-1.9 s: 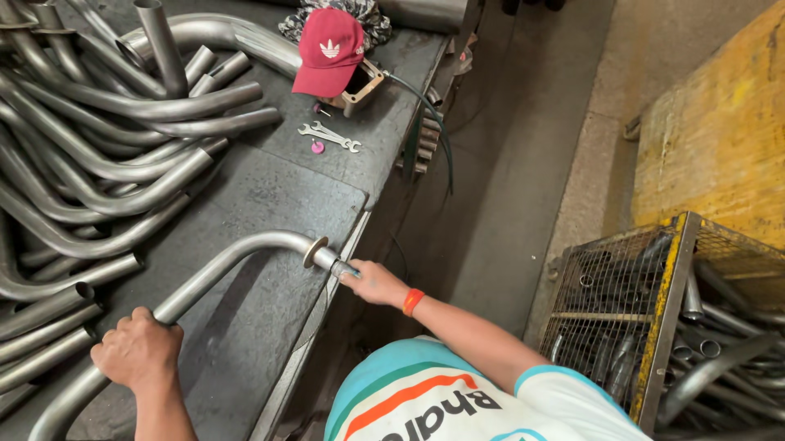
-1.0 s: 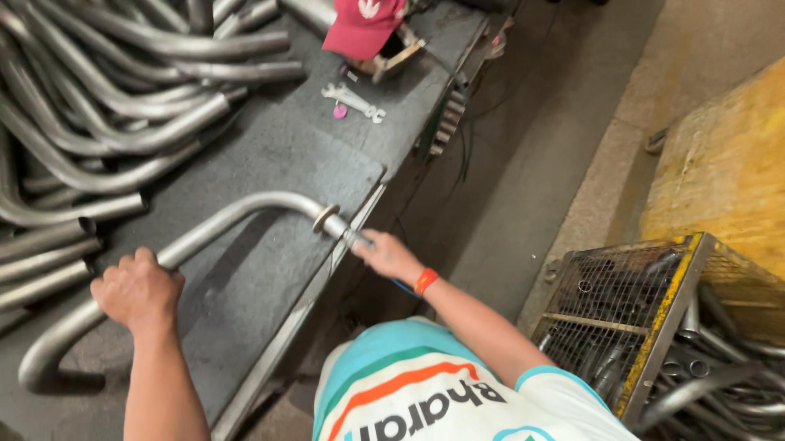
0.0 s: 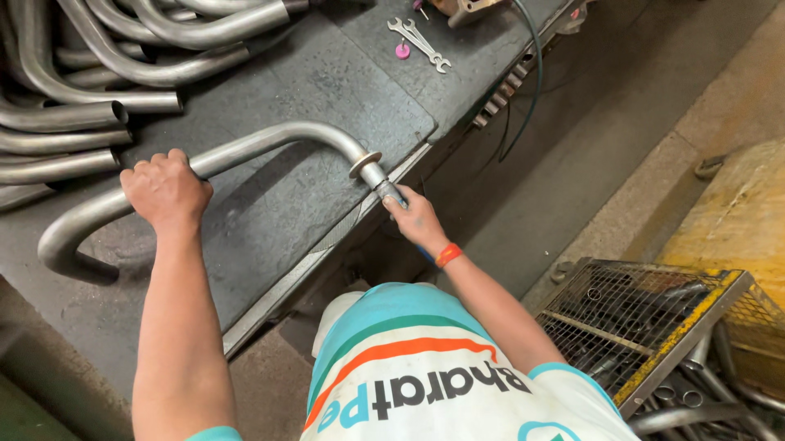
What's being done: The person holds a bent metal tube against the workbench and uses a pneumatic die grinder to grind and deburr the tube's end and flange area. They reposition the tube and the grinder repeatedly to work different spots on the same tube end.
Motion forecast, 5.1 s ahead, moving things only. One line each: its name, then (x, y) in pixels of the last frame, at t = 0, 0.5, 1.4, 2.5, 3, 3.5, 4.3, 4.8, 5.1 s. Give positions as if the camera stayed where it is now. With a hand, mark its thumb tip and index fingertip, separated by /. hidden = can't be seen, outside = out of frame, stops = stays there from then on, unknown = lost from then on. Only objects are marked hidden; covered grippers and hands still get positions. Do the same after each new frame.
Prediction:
bent steel tube with flange: (215, 160) (223, 153) (225, 151) (216, 140) (221, 137) (222, 135) (229, 139) (226, 134) (222, 130)
pneumatic die grinder with pink stone: (392, 195) (399, 186) (403, 184) (403, 171) (402, 174) (408, 168) (412, 175) (402, 167) (399, 159)
left hand: (186, 178)/(178, 177) (192, 170)/(186, 169) (197, 169)/(188, 166) (185, 158)/(179, 158) (187, 160)/(179, 158) (190, 158)/(179, 157) (201, 157)/(195, 157) (198, 149)/(192, 147) (193, 148)/(190, 145)
right hand: (387, 199)/(390, 187) (394, 188)/(395, 182) (398, 185)/(398, 179) (396, 175)/(398, 169) (399, 175)/(400, 172) (402, 173)/(402, 172) (409, 179)/(409, 174) (397, 171)/(403, 156) (393, 163)/(403, 146)

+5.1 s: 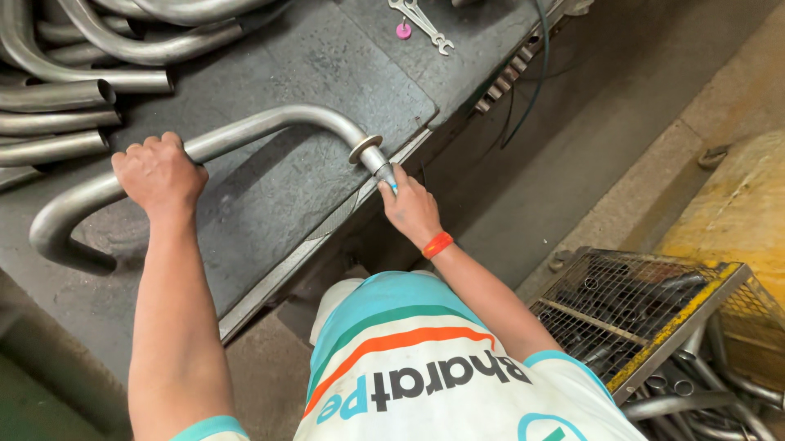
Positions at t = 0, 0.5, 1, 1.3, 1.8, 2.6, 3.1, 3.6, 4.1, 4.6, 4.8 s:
bent steel tube with flange: (206, 146) (209, 146) (208, 145) (210, 140) (209, 143) (211, 142) (73, 26) (174, 122) (195, 145) (225, 126) (213, 113)
pneumatic die grinder with pink stone: (388, 179) (395, 182) (394, 179) (392, 173) (393, 177) (403, 179) (468, 199) (481, 163) (407, 147) (428, 153) (441, 173)
left hand: (175, 165)/(173, 163) (176, 165)/(174, 162) (178, 164)/(173, 161) (176, 161)/(173, 158) (176, 159)/(172, 159) (178, 160)/(173, 157) (89, 93)/(37, 55) (197, 104)/(191, 95) (250, 135)/(254, 140) (196, 139)/(195, 135) (178, 128)/(184, 129)
right hand: (381, 184)/(392, 165) (389, 185)/(393, 171) (389, 181)/(395, 168) (387, 178)/(396, 165) (387, 180)/(394, 168) (398, 184)/(396, 179) (460, 208)/(460, 196) (458, 170)/(480, 149) (389, 159)/(412, 140) (409, 163)/(431, 146) (430, 180)/(445, 154)

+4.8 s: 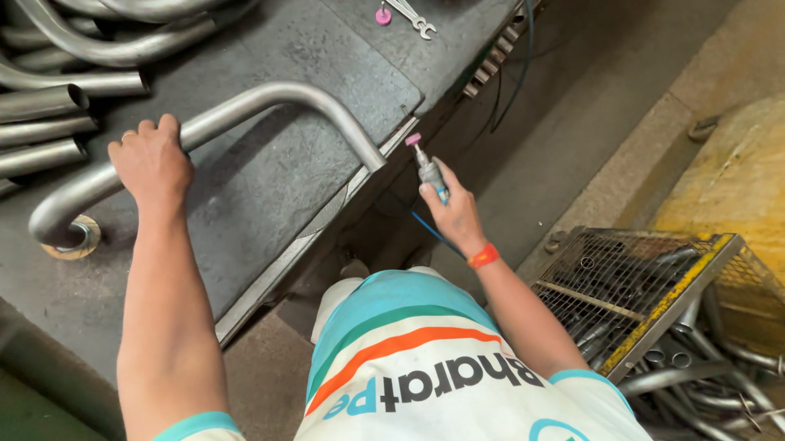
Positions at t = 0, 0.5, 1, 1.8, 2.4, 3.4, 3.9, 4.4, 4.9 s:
bent steel tube with flange: (199, 130) (205, 135) (214, 138) (216, 137) (222, 136) (223, 135) (223, 137) (223, 140) (218, 142)
pneumatic die grinder with pink stone: (433, 179) (422, 219) (416, 220) (416, 214) (420, 209) (420, 205) (424, 207) (422, 214) (427, 220)
left hand: (164, 148)/(170, 149) (176, 151)/(176, 145) (183, 155)/(184, 149) (186, 154)/(188, 148) (192, 150)/(194, 146) (193, 147)/(196, 144) (194, 153)/(196, 147) (192, 154)/(195, 150) (190, 156)/(192, 153)
right hand: (423, 187)/(436, 159) (413, 228)/(427, 195) (410, 227)/(417, 194) (411, 220)/(417, 190) (417, 211)/(422, 183) (418, 211)/(420, 186) (418, 215)/(422, 191) (417, 220)/(422, 194) (421, 227)/(427, 199)

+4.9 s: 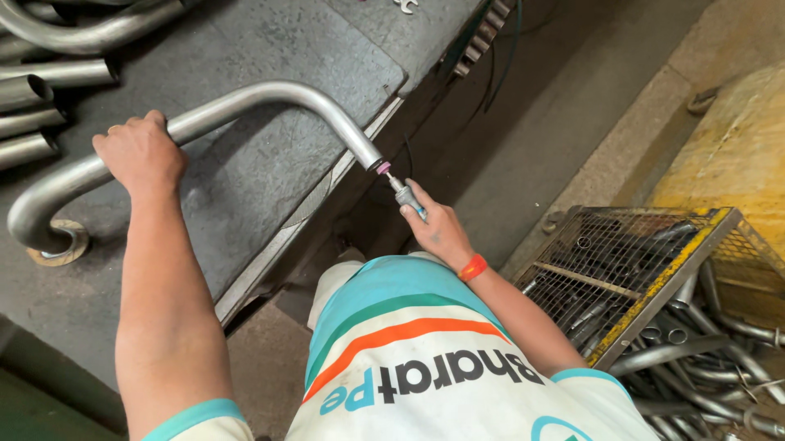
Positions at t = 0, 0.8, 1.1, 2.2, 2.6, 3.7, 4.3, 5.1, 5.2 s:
right hand: (404, 209)/(409, 179) (399, 197)/(404, 167) (399, 196)/(404, 166) (404, 225)/(408, 187) (397, 220)/(397, 183) (407, 200)/(412, 171) (403, 200)/(407, 169) (409, 190)/(413, 165) (404, 195)/(406, 171)

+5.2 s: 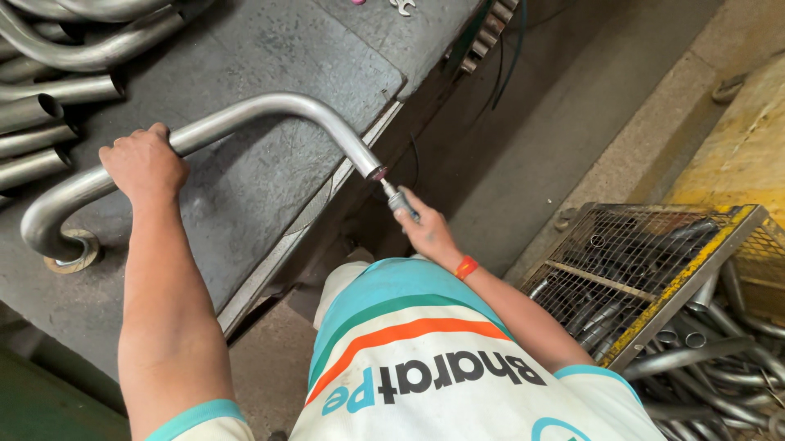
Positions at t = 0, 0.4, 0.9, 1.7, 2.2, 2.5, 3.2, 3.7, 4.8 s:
bent steel tube with flange: (190, 138) (190, 133) (179, 127) (120, 103) (193, 146) (292, 194) (706, 343) outside hidden
pneumatic die grinder with pink stone: (401, 205) (400, 200) (415, 141) (250, 12) stops
left hand: (160, 155)/(162, 147) (162, 150)/(164, 144) (155, 142)/(152, 139) (125, 132)/(110, 117) unknown
right hand: (398, 211)/(401, 185) (399, 205)/(399, 176) (394, 140)/(409, 123) (268, 121)/(284, 92) (317, 195)/(336, 174) (422, 253)/(429, 238) (587, 420)/(609, 440) outside (473, 202)/(496, 174)

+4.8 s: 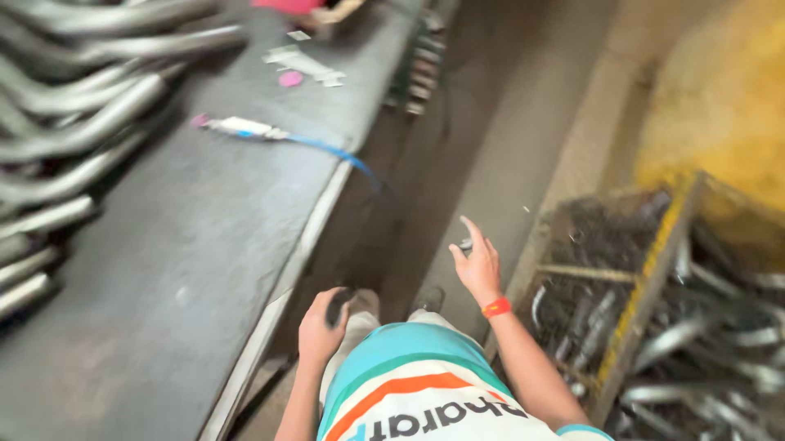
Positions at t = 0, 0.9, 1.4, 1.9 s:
pneumatic die grinder with pink stone: (245, 129) (247, 101) (234, 105) (218, 106)
left hand: (344, 305)/(339, 289) outside outside outside
right hand: (451, 248)/(465, 217) (220, 114)/(221, 70) (199, 98)/(203, 56) (199, 108)/(199, 65)

